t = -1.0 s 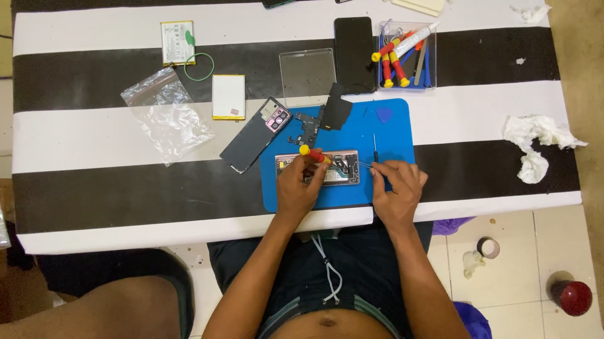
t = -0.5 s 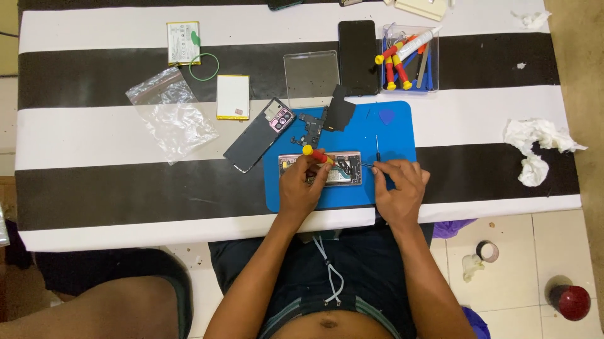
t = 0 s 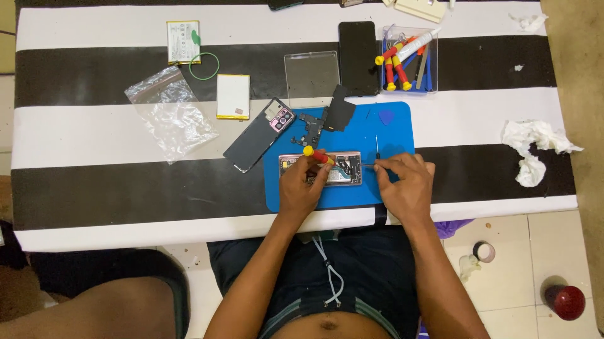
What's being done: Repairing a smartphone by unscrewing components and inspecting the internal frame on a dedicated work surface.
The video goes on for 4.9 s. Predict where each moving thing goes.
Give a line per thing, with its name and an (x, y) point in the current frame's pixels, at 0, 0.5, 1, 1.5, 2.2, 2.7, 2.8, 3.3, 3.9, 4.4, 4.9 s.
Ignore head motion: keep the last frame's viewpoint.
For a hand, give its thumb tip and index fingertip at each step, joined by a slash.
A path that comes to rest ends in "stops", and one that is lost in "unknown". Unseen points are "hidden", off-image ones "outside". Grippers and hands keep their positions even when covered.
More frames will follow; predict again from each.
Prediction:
red and yellow screwdriver: (321, 156) (320, 157) (321, 157) (321, 157) (326, 149) (330, 153) (333, 154) (335, 155) (350, 158) (355, 157) (364, 150)
metal tweezers: (373, 167) (371, 167) (371, 169) (371, 168) (381, 161) (382, 159) (382, 160) (383, 160) (403, 167) hidden hidden
left hand: (330, 164)/(323, 153) (329, 164)/(323, 153) (329, 165)/(324, 152) (329, 164)/(323, 153) (338, 157)/(330, 148) (336, 163)/(328, 155) (338, 164)/(330, 155) (339, 163)/(332, 155) (354, 166)/(346, 159) (352, 158)/(357, 151) (362, 159)/(363, 141)
right hand: (380, 164)/(376, 165) (378, 161)/(376, 162) (381, 166)/(378, 165) (378, 167)/(375, 165) (382, 165)/(381, 159) (385, 163)/(383, 158) (386, 161)/(383, 156) (386, 161)/(383, 155) (382, 161)/(396, 146) (363, 149)/(351, 148) (370, 147)/(366, 139)

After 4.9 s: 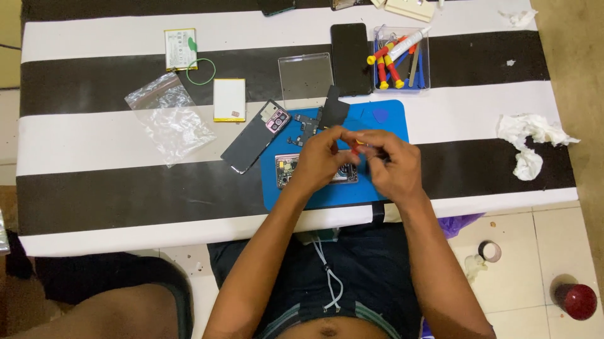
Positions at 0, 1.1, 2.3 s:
red and yellow screwdriver: (356, 147) (348, 143) (319, 152)
left hand: (355, 156)/(356, 139) (356, 155)/(361, 127) (323, 155)/(330, 152)
right hand: (362, 144)/(356, 136) (354, 142)/(349, 143) (358, 165)/(355, 166)

